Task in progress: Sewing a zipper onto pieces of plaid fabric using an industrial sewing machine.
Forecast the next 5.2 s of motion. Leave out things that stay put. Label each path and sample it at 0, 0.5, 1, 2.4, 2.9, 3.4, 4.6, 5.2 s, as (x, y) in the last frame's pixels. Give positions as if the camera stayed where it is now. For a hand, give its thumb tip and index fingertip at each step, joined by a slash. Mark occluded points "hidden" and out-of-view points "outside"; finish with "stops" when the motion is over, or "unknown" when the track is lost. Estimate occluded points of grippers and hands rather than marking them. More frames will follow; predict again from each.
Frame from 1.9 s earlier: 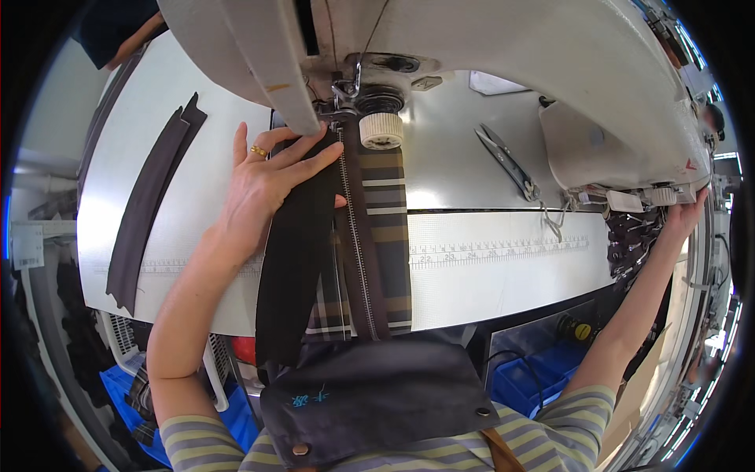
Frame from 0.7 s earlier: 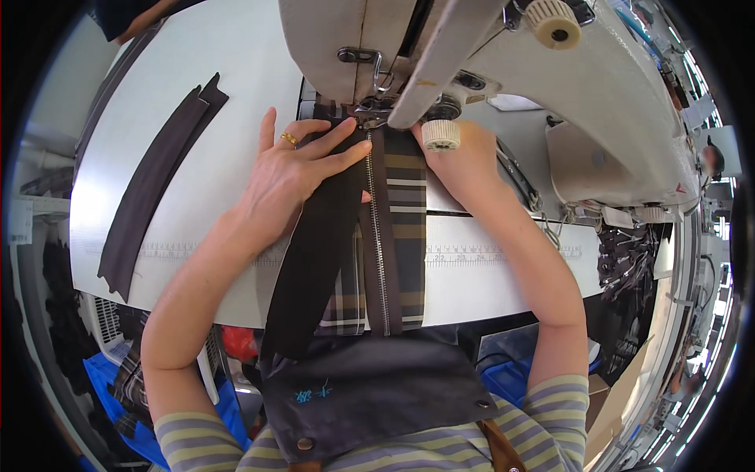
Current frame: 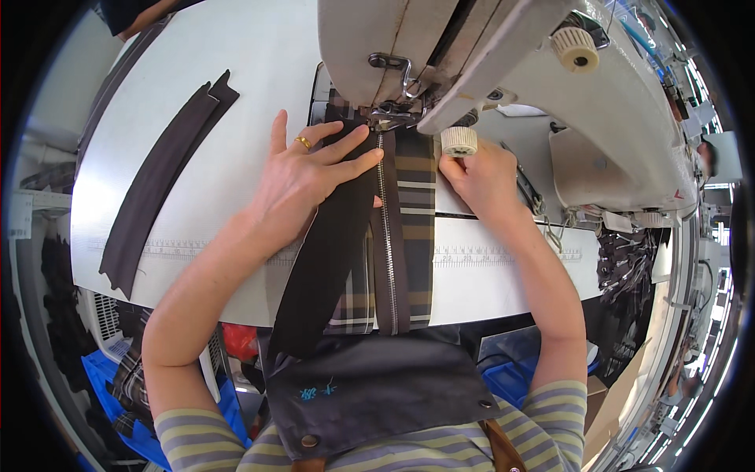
plaid fabric panel with metal zipper: (396, 224) (395, 225) (396, 224) (402, 243) (400, 240) (400, 244) (396, 232) (393, 232)
dark fabric strip: (330, 241) (332, 239) (332, 247) (346, 251) (346, 248) (347, 249) (350, 242) (347, 242)
left hand: (341, 186)/(375, 152) (330, 178)/(373, 150) (316, 221)/(363, 195) (340, 328)/(354, 309) (339, 328)/(357, 303) (333, 329)/(355, 304) (336, 330)/(356, 305) (345, 181)/(379, 162)
right hand: (447, 142)/(455, 146) (400, 183)/(390, 157) (418, 228)/(404, 198) (377, 348)/(371, 322) (380, 340)/(369, 321) (405, 343)/(394, 338) (401, 304)/(383, 281) (392, 330)/(375, 313)

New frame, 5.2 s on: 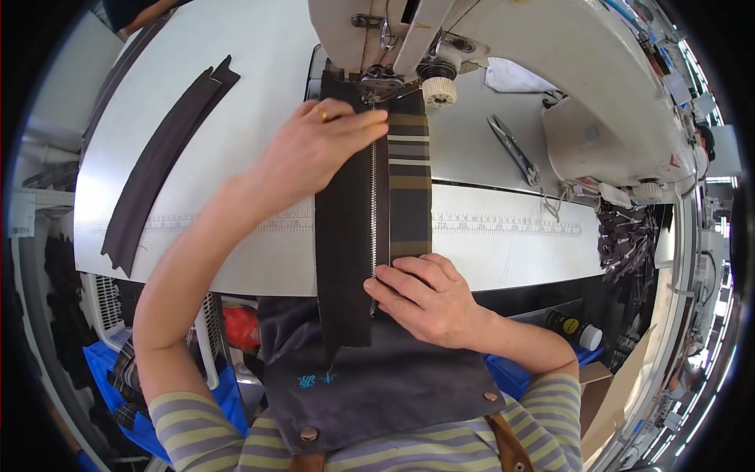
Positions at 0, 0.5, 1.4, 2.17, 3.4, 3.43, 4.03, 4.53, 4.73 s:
plaid fabric panel with metal zipper: (389, 201) (390, 195) (389, 185) (384, 148) (370, 171) stops
dark fabric strip: (344, 210) (346, 207) (347, 208) (345, 109) (341, 82) stops
left hand: (343, 152)/(375, 134) (368, 143)/(379, 121) (358, 176)/(370, 128) (361, 170)/(365, 125) (352, 128)/(364, 114) (352, 126)/(364, 113) (348, 124)/(365, 110) stops
right hand: (391, 303)/(373, 282) (392, 303)/(373, 284) (387, 298)/(369, 262) (387, 233)/(373, 195) (397, 152)/(377, 127) (398, 151)/(377, 125) (405, 100)/(400, 110) (403, 99)/(397, 110) (401, 109)/(405, 113)

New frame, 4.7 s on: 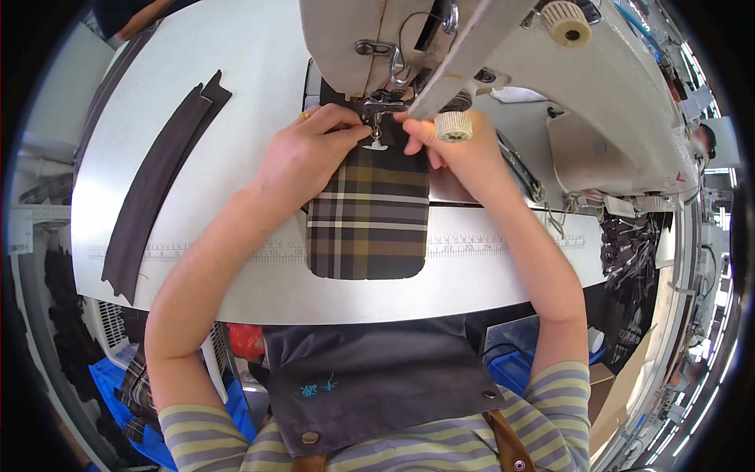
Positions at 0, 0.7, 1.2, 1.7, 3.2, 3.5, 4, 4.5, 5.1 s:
plaid fabric panel with metal zipper: (369, 195) (367, 198) (364, 183) (348, 170) (368, 196) (371, 193) (367, 194) (365, 186) (366, 187)
left hand: (344, 148)/(364, 130) (357, 145)/(362, 130) (357, 127)/(356, 120) (351, 126)/(357, 124) (352, 140)/(358, 137) (349, 146)/(360, 137) (345, 142)/(361, 130) (336, 135)/(358, 124) (329, 137)/(352, 128)
right hand: (402, 127)/(406, 129) (383, 148)/(383, 138) (377, 253)/(374, 231) (352, 225)/(352, 211) (393, 152)/(385, 135) (399, 159)/(379, 141) (405, 164)/(379, 139) (403, 153)/(380, 131) (404, 158)/(380, 135)

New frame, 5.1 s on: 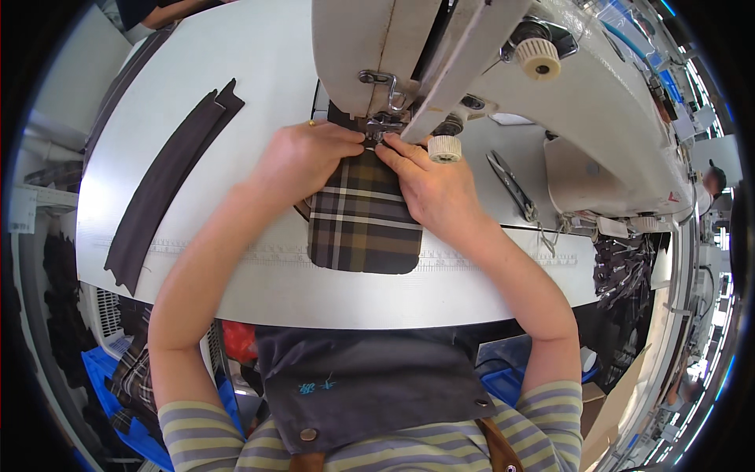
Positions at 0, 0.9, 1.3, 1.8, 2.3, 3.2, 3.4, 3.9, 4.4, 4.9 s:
plaid fabric panel with metal zipper: (366, 198) (217, 79) (294, 238) (342, 229) (348, 244) (354, 226) stops
dark fabric strip: (341, 114) (216, 118) (335, 259) (389, 256) (393, 255) (405, 242) stops
left hand: (333, 149)/(355, 142) (155, 101)/(159, 84) (313, 427)/(341, 403) (386, 326)/(409, 296) (324, 193)/(331, 182) (353, 158)/(357, 135) (356, 174)/(359, 154) (355, 169)/(358, 149) (358, 175)/(363, 153) (354, 180)/(360, 158)
right hand: (403, 173)/(381, 150) (399, 176)/(394, 149) (402, 145)/(421, 122) (373, 210)/(364, 189) (374, 197)/(368, 191) (395, 186)/(390, 170) (396, 185)/(388, 168) (400, 179)/(388, 165) (397, 184)/(390, 168) (395, 188)/(389, 171)

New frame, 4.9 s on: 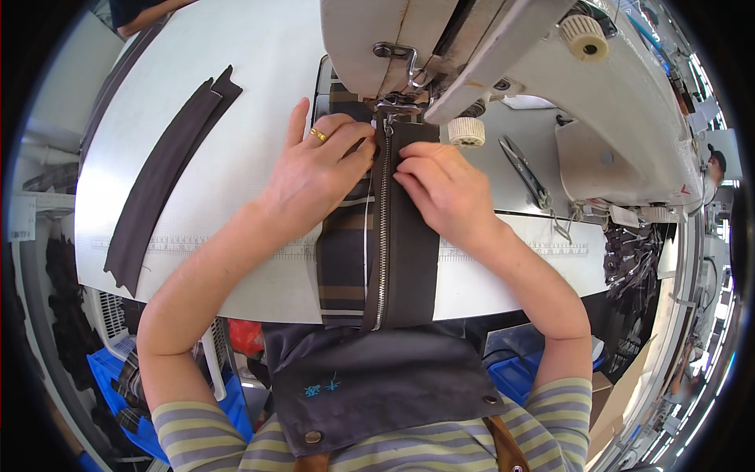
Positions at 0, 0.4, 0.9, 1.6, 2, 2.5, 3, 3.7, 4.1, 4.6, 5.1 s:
plaid fabric panel with metal zipper: (366, 218) (376, 214) (373, 223) (368, 222) (360, 226) (365, 215) (359, 212) (361, 214) (366, 219) (383, 221) (383, 218)
dark fabric strip: (150, 177) (150, 177) (150, 177) (150, 177) (150, 177) (137, 198) (147, 172) (268, 295) (281, 289) (345, 237) (346, 226)
left hand: (361, 168)/(367, 145) (358, 251)/(366, 219) (347, 235)/(365, 216) (347, 167)/(368, 141) (354, 161)/(368, 140) (195, 150)/(180, 140) (173, 131)/(175, 128) (236, 323)/(272, 290) (262, 266)/(292, 235) (333, 168)/(371, 147) (340, 168)/(368, 149)
right hand: (404, 176)/(398, 158) (382, 191)/(382, 160) (387, 186)/(382, 156) (382, 194)/(380, 162) (382, 190)/(377, 157) (390, 192)/(384, 161) (386, 189)/(381, 158) (382, 184)/(382, 157) (385, 190)/(385, 160) (391, 187)/(389, 165) (393, 192)/(390, 161)

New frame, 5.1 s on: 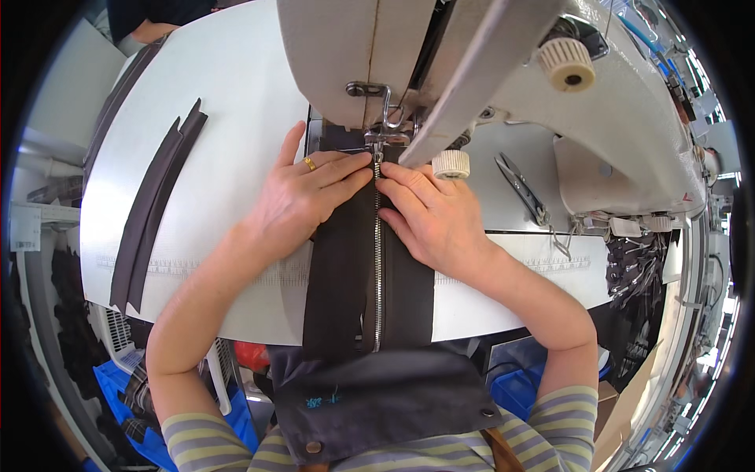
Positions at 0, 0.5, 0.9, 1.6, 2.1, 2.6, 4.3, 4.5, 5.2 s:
left hand: (335, 193)/(362, 173) (326, 188)/(361, 169) (331, 199)/(370, 172) (335, 194)/(370, 173) (332, 194)/(368, 171) (325, 194)/(368, 169) (313, 193)/(366, 162) (323, 189)/(377, 162) (321, 190)/(372, 160)
right hand: (389, 215)/(384, 185) (384, 214)/(383, 186) (390, 214)/(384, 184) (397, 170)/(385, 156) (395, 171)/(382, 150) (415, 173)/(417, 149) (653, 186)/(669, 159) (725, 191)/(722, 191) (713, 210)/(710, 200)

